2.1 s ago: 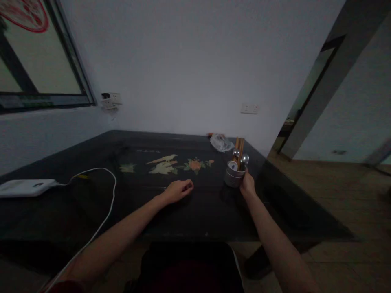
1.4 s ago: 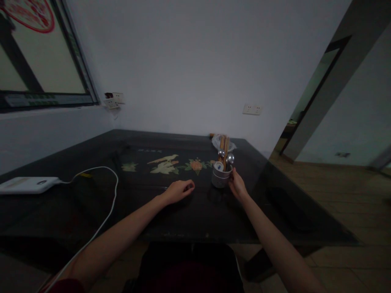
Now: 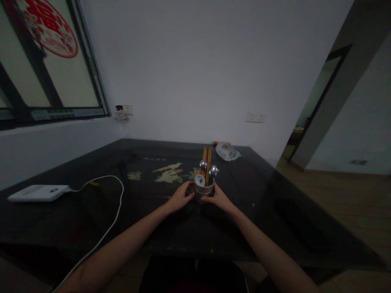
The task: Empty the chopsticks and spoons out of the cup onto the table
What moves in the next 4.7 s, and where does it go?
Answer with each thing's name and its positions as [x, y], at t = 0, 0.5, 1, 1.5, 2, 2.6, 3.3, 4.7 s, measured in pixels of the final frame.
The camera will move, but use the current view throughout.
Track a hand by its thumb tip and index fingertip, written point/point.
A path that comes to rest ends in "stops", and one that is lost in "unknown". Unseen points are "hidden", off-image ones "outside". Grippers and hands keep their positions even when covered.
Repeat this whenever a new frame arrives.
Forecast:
large bunch of wooden chopsticks with metal spoon: [204, 164] [203, 164] [203, 164] [203, 165] [203, 163] [199, 158] [196, 134] [153, 178]
left hand: [194, 194]/[196, 184] [191, 178]/[192, 173] [205, 174]/[208, 172] [204, 173]/[207, 171] [205, 169]/[206, 169] [202, 161]/[203, 162] [200, 136]/[200, 138] [159, 177]/[162, 173]

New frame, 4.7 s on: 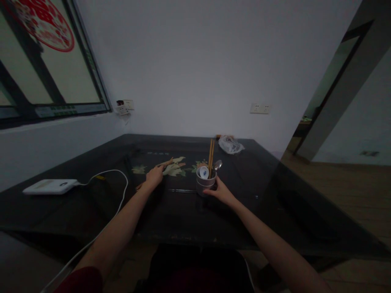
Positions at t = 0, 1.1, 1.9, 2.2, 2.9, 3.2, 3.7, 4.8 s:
left hand: [162, 171]/[166, 167] [168, 174]/[166, 172] [169, 174]/[166, 171] [170, 173]/[165, 170] [168, 174]/[164, 172] [167, 173]/[164, 173] [170, 173]/[167, 173] [169, 177]/[168, 173]

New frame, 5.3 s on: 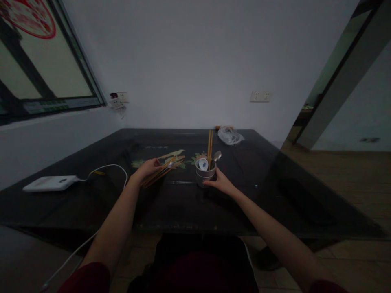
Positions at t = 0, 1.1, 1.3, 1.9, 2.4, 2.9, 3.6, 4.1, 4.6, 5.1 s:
small bunch of wooden chopsticks with metal spoon: [210, 152] [210, 152] [210, 152] [210, 152] [210, 152] [210, 152] [210, 150] [210, 149] [212, 144] [221, 124]
left hand: [162, 168]/[160, 166] [165, 169]/[160, 168] [162, 168]/[157, 169] [159, 168]/[156, 169] [168, 161]/[168, 159] [194, 161]/[195, 156] [208, 182]/[202, 162] [207, 181]/[203, 163] [208, 181]/[203, 163] [206, 181]/[201, 158]
right hand: [204, 183]/[206, 166] [204, 183]/[206, 165] [204, 183]/[206, 166] [204, 183]/[206, 166] [204, 183]/[206, 165] [203, 184]/[206, 164] [206, 161]/[203, 157] [204, 156]/[201, 157] [207, 146]/[203, 149] [214, 124]/[208, 130]

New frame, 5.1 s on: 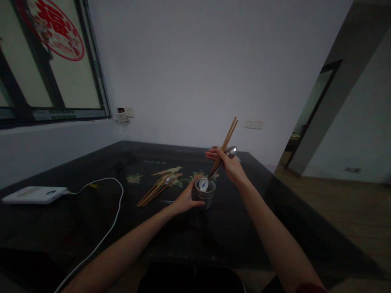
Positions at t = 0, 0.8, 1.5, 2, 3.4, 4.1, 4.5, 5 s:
small bunch of wooden chopsticks with metal spoon: [223, 149] [197, 157] [152, 175] [151, 179] [150, 184] stops
left hand: [204, 202]/[200, 178] [187, 175]/[189, 179] [150, 178]/[150, 182] [148, 182]/[147, 186] [148, 186]/[141, 190] [164, 175]/[165, 173] [193, 168]/[195, 166] [204, 179]/[205, 177]
right hand: [216, 149]/[210, 153] [191, 170]/[186, 163] [221, 178]/[217, 181] [220, 180]/[216, 183] [218, 180]/[215, 184] [217, 181]/[213, 180] [206, 201]/[205, 181] [204, 202]/[204, 181]

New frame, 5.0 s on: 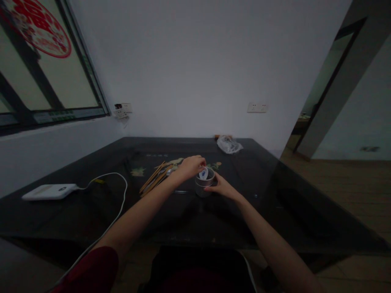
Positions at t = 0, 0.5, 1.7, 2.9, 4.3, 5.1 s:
white ceramic spoon: [203, 173] [203, 174] [152, 161] [159, 170] stops
left hand: [203, 168]/[204, 166] [204, 170]/[203, 168] [148, 164]/[148, 160] [155, 172]/[157, 169] [157, 172]/[157, 172] [160, 172]/[161, 170]

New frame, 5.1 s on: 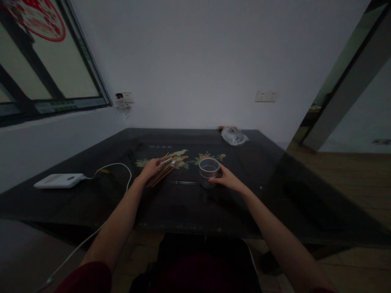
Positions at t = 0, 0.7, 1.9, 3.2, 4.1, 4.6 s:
grey utensil cup: [209, 173] [209, 173] [209, 173] [210, 171] [151, 150] [147, 158]
left hand: [164, 163]/[165, 161] [160, 164]/[161, 162] [160, 169]/[160, 170] [211, 185]/[209, 164] [158, 158]/[150, 148] [153, 162]/[144, 156]
right hand: [209, 181]/[209, 163] [209, 181]/[209, 163] [209, 181]/[209, 163] [209, 181]/[209, 164] [209, 180]/[207, 173] [209, 180]/[208, 174]

